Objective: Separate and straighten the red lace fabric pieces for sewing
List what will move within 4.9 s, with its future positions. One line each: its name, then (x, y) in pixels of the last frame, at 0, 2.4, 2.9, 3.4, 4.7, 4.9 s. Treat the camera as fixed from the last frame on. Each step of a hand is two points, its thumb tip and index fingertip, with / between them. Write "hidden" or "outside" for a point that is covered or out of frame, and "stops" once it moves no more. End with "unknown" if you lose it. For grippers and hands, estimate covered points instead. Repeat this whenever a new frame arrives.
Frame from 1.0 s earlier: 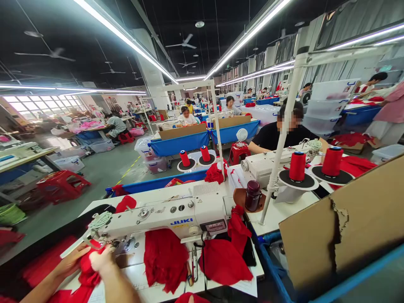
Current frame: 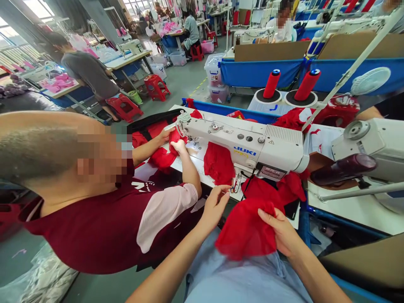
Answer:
red lace fabric piece: (247, 229) hidden hidden (245, 203) (243, 228) (247, 218)

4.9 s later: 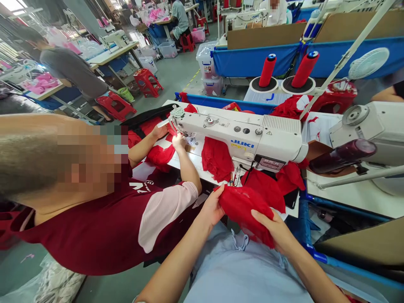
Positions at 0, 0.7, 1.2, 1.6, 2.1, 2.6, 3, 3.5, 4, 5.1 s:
red lace fabric piece: (246, 210) (249, 212) (245, 205) (249, 205) (244, 204) (247, 206) (243, 207) (238, 224) (225, 234) (225, 232)
left hand: (225, 185)/(229, 186) (227, 185)/(230, 187) (219, 184)/(226, 185) (234, 194)/(240, 195) (230, 192)/(237, 193) (231, 197)/(239, 196) (233, 204)/(233, 197) (242, 215)/(246, 217) (207, 217)/(217, 216) (222, 201)/(230, 205)
right hand: (252, 211)/(245, 208) (266, 199)/(260, 197) (267, 205)/(265, 189) (264, 199)/(262, 189) (262, 203)/(263, 189) (266, 203)/(269, 194) (267, 203)/(268, 194) (243, 214)/(236, 215) (226, 205)/(226, 204) (230, 215)/(230, 213)

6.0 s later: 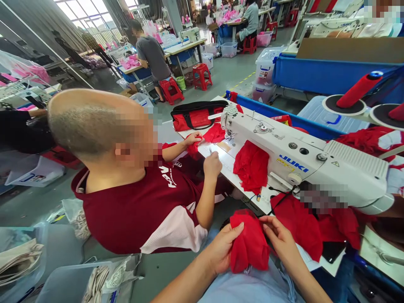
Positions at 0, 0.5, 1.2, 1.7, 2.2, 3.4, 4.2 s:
red lace fabric piece: (249, 242) (249, 223) (261, 226) (254, 232) (289, 232) (200, 152) (200, 152)
left hand: (245, 222)/(250, 224) (255, 220)/(258, 217) (259, 217)/(262, 213) (267, 231)/(260, 230) (298, 215)/(291, 214) (274, 230)/(283, 229) (266, 172)/(265, 178)
right hand: (261, 221)/(260, 220) (265, 221)/(263, 219) (280, 219)/(273, 220) (273, 234)/(274, 237) unknown

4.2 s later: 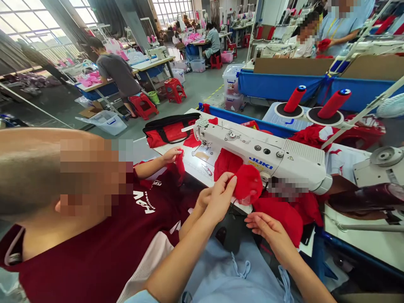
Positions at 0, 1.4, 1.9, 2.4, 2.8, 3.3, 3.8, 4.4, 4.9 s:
red lace fabric piece: (247, 183) (172, 131) (180, 135) (187, 138) stops
red lace fabric piece: hidden (228, 173) (228, 173) (228, 173) (232, 173) (233, 171) (237, 174) (268, 239) (258, 228)
left hand: (236, 178)/(238, 183) (173, 126)/(169, 124) unknown
right hand: (257, 216)/(248, 216) (197, 195)/(199, 189) (188, 172)/(190, 164) (246, 209)/(243, 209) (262, 228)/(255, 224) (285, 258)/(271, 247) (286, 274)/(274, 264) (287, 220)/(271, 221) (266, 219)/(261, 213)

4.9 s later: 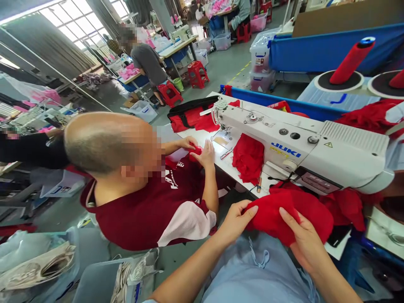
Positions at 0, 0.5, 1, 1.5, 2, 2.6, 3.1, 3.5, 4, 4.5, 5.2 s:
red lace fabric piece: (270, 215) (269, 214) (271, 215) (273, 223) (274, 222) (269, 226) (274, 230) (273, 226) (272, 222) (268, 221) (280, 214)
left hand: (260, 207)/(259, 214) (256, 203)/(256, 209) (262, 205)/(258, 210) (272, 231)/(270, 212) (271, 213)/(264, 215) (267, 212)/(269, 214) (270, 220)/(274, 222) (266, 212)/(270, 221) (268, 210)/(272, 216) (257, 196)/(259, 198) (254, 192)/(259, 193)
right hand: (280, 207)/(276, 201) (281, 205)/(277, 199) (278, 208)/(273, 201) (282, 217)/(277, 214) (285, 214)/(282, 215) (285, 224)/(282, 219) (295, 213)/(288, 209) (296, 209)/(290, 208) (300, 218)/(293, 220) (282, 238)/(280, 226) (295, 243)/(291, 247)

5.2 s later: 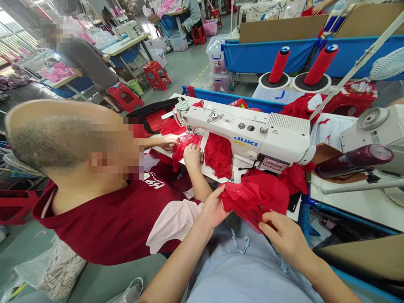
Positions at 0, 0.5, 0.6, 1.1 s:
right hand: (264, 222)/(262, 227) (264, 211)/(263, 207) (266, 205)/(267, 192) (287, 191)/(275, 188)

